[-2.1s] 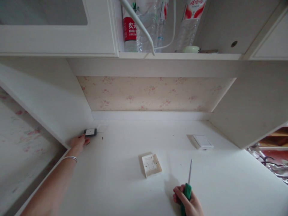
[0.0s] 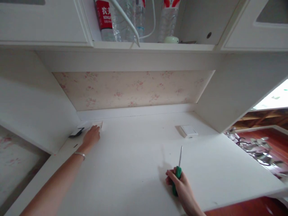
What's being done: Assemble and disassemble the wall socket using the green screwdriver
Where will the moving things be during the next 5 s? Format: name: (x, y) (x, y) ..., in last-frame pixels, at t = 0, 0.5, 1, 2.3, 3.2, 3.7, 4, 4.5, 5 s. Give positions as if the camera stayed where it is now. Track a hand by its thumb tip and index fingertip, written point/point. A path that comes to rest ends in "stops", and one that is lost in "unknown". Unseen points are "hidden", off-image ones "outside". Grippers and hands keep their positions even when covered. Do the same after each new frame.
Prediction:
green-handled screwdriver: (178, 171) (195, 127) (193, 128) (141, 167) (148, 167) (164, 173) (164, 171) (161, 173) (161, 174)
black switch body in white box: (189, 131) (189, 131) (186, 131) (132, 163) (134, 163) stops
white square switch frame: (189, 130) (189, 130) (187, 129) (130, 163) (116, 151) (80, 156) (86, 154) (108, 134) (108, 129)
left hand: (99, 133)/(99, 129) (116, 184)/(117, 176) (119, 191)/(120, 185) (127, 167)/(127, 158) (110, 158)/(110, 152) (73, 172)/(80, 161) (81, 168)/(87, 159) (105, 142)/(110, 140) (120, 143)/(122, 142)
right hand: (169, 168)/(170, 172) (184, 131)/(193, 131) (184, 134)/(190, 133) (132, 175)/(139, 161) (141, 170)/(141, 160) (154, 172)/(156, 175) (156, 170)/(158, 172) (156, 173)/(158, 178) (156, 175)/(158, 181)

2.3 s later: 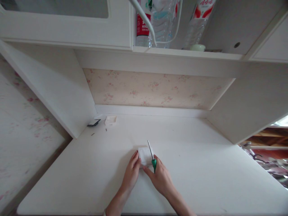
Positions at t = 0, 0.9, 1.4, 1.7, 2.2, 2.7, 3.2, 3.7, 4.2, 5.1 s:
green-handled screwdriver: (154, 161) (161, 162) (174, 170) (175, 169) (172, 170) (172, 171) (170, 172) (170, 172) (174, 163) (171, 152)
white square switch frame: (145, 155) (134, 142) (100, 143) (104, 142) (123, 127) (124, 123) stops
left hand: (140, 159)/(140, 152) (128, 148)/(127, 143) (94, 155)/(99, 147) (99, 153)/(104, 147) (120, 135)/(123, 133) (135, 137)/(135, 137) (146, 168)/(146, 151) (147, 164)/(148, 148) (153, 162)/(150, 146) (152, 160)/(150, 146)
right hand: (146, 167)/(151, 156) (155, 163)/(153, 155) (166, 168)/(166, 172) (168, 167)/(169, 170) (167, 170)/(168, 175) (167, 171)/(168, 177) (165, 172)/(166, 179) (165, 172)/(166, 178) (174, 164)/(169, 161) (171, 152)/(174, 157)

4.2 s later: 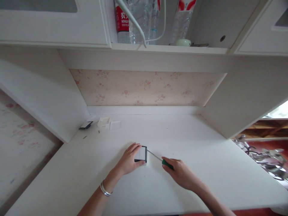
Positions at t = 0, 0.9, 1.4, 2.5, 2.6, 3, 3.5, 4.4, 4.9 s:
green-handled screwdriver: (165, 163) (162, 152) (163, 157) (160, 159) (162, 159) (163, 159) (159, 158) (156, 149) (157, 152)
white switch rocker: (143, 153) (143, 153) (143, 153) (143, 153) (143, 153) (141, 151) (125, 151) hidden hidden
left hand: (144, 163)/(142, 146) (143, 161)/(142, 147) (143, 161)/(142, 147) (144, 163)/(143, 147) (144, 162)/(143, 146) (145, 160)/(144, 146) (128, 157)/(126, 145) (142, 163)/(140, 148) (142, 163)/(141, 149)
right hand: (164, 165)/(160, 161) (161, 152)/(165, 157) (163, 156)/(166, 162) (161, 160)/(157, 158) (162, 160)/(158, 158) (164, 161)/(160, 160) (160, 158)/(159, 160) (155, 150)/(158, 153) (157, 153)/(159, 158)

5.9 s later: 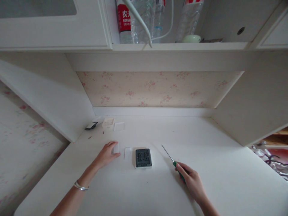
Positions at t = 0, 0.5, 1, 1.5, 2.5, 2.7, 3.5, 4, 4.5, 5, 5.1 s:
green-handled screwdriver: (175, 164) (173, 164) (173, 163) (173, 162) (173, 163) (175, 165) (151, 146) (144, 145) (145, 144) (139, 143) (139, 143)
white switch rocker: (128, 154) (128, 154) (121, 129) (119, 125) (123, 125) stops
white switch rocker: (117, 148) (127, 153) (121, 129) (118, 125) (121, 125) stops
left hand: (119, 152)/(119, 142) (130, 162)/(132, 148) (126, 135)/(123, 126) (121, 127)/(117, 122) (129, 142)/(129, 139) (138, 166)/(134, 149) (143, 162)/(140, 147) stops
right hand: (177, 166)/(174, 164) (175, 165)/(172, 163) (175, 164)/(172, 163) (175, 163)/(172, 163) (175, 168)/(173, 163) (176, 171)/(175, 164) (151, 136)/(156, 135) (142, 137)/(144, 135) (143, 135)/(145, 134) (137, 140)/(136, 137) (137, 139)/(136, 136)

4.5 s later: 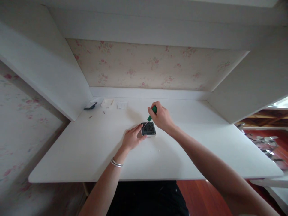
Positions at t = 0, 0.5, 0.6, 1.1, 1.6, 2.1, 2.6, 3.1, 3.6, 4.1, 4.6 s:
green-handled screwdriver: (151, 116) (145, 116) (145, 116) (145, 117) (142, 118) (145, 118) (147, 116) (146, 116) (146, 117) (147, 117) (144, 117)
right hand: (150, 109)/(151, 108) (144, 112)/(143, 110) (143, 112)/(142, 110) (139, 109)/(143, 109) (141, 113)/(138, 111) (143, 116)/(144, 115) (145, 112)/(148, 111) (142, 109)/(147, 108) (141, 111)/(148, 109) (144, 111)/(145, 108) (142, 113)/(141, 110)

